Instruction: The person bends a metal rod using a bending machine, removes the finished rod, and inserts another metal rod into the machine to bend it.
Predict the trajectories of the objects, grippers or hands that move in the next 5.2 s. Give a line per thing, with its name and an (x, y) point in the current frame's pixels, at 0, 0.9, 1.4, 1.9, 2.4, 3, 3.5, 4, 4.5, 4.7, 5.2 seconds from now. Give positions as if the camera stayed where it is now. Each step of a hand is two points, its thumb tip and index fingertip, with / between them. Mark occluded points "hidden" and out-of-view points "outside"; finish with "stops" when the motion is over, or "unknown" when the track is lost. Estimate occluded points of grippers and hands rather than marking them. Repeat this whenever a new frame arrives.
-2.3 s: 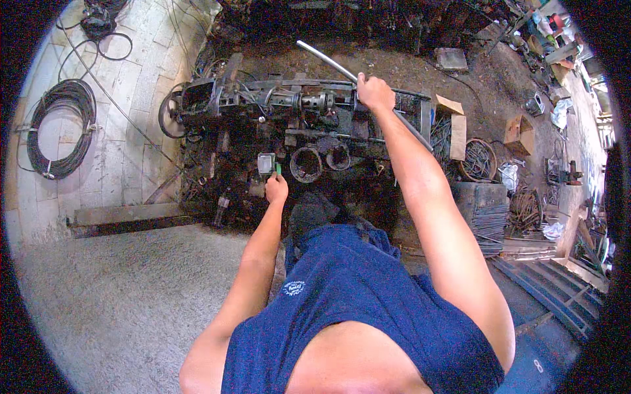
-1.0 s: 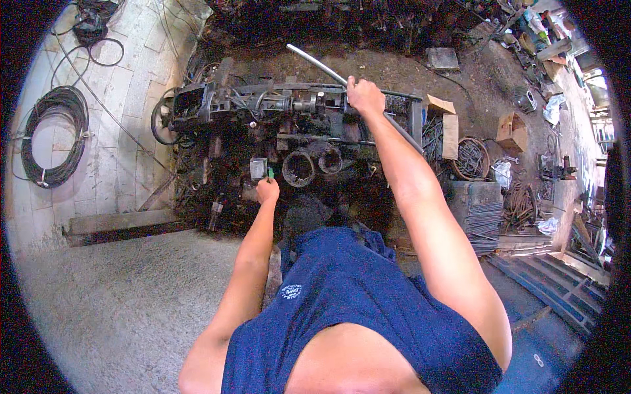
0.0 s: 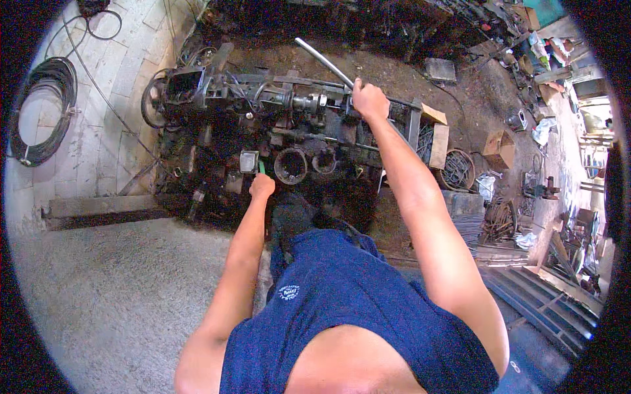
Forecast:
long silver lever bar: (362, 94) (372, 103) (368, 91) stops
thin metal rod: (381, 180) (381, 180) (383, 175) (379, 170) (355, 223) (203, 119) (203, 124) (235, 91) (223, 85) (223, 81) (231, 80)
dark spoked flywheel: (158, 99) (158, 99) (158, 99) (158, 99) (158, 99) (168, 97) (166, 102) (167, 89) stops
left hand: (268, 180)/(259, 179) (271, 188)/(256, 187) (237, 213)/(227, 210) (221, 195)/(215, 190) (180, 157)/(181, 151) (166, 82)/(164, 94) (164, 91)/(166, 98) (164, 75)/(161, 75) (166, 76)/(165, 84) stops
right hand: (358, 80)/(365, 94) (358, 83)/(367, 82) (375, 178)/(385, 181) (370, 188)/(368, 187) (341, 230)/(338, 227) (201, 120)/(199, 131) (202, 115)/(198, 124) (224, 93)/(241, 94) (215, 82)/(230, 80) (213, 77)/(228, 75) (224, 80)/(242, 73)

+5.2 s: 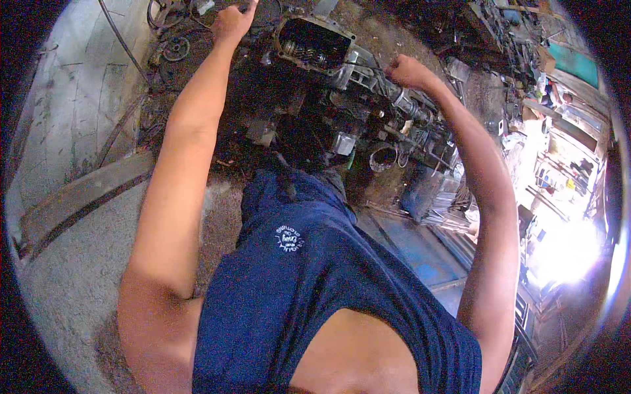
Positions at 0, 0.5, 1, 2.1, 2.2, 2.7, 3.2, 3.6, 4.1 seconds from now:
green switch handle: (350, 162) (350, 162) (350, 162) (350, 162) (350, 162) (338, 150) (355, 149) stops
thin metal rod: (380, 69) (380, 68) (377, 83) (423, 160) (424, 159) (424, 164) hidden hidden hidden
dark spoked flywheel: (242, 22) (231, 39) (224, 31) stops
left hand: outside/(239, 16) (233, 17)/(230, 32) (201, 54)/(200, 69) (350, 168)/(337, 155) (349, 167)/(334, 151) (340, 155)/(325, 146) (350, 151)/(344, 144) (353, 145)/(350, 142) (351, 146)/(348, 140)
right hand: (386, 74)/(396, 70) (379, 69)/(391, 71) (371, 95)/(375, 100) (422, 162)/(425, 160) (425, 159)/(428, 156) (425, 166)/(427, 163) (456, 127)/(462, 123) (456, 125)/(459, 122) (462, 123)/(453, 123)

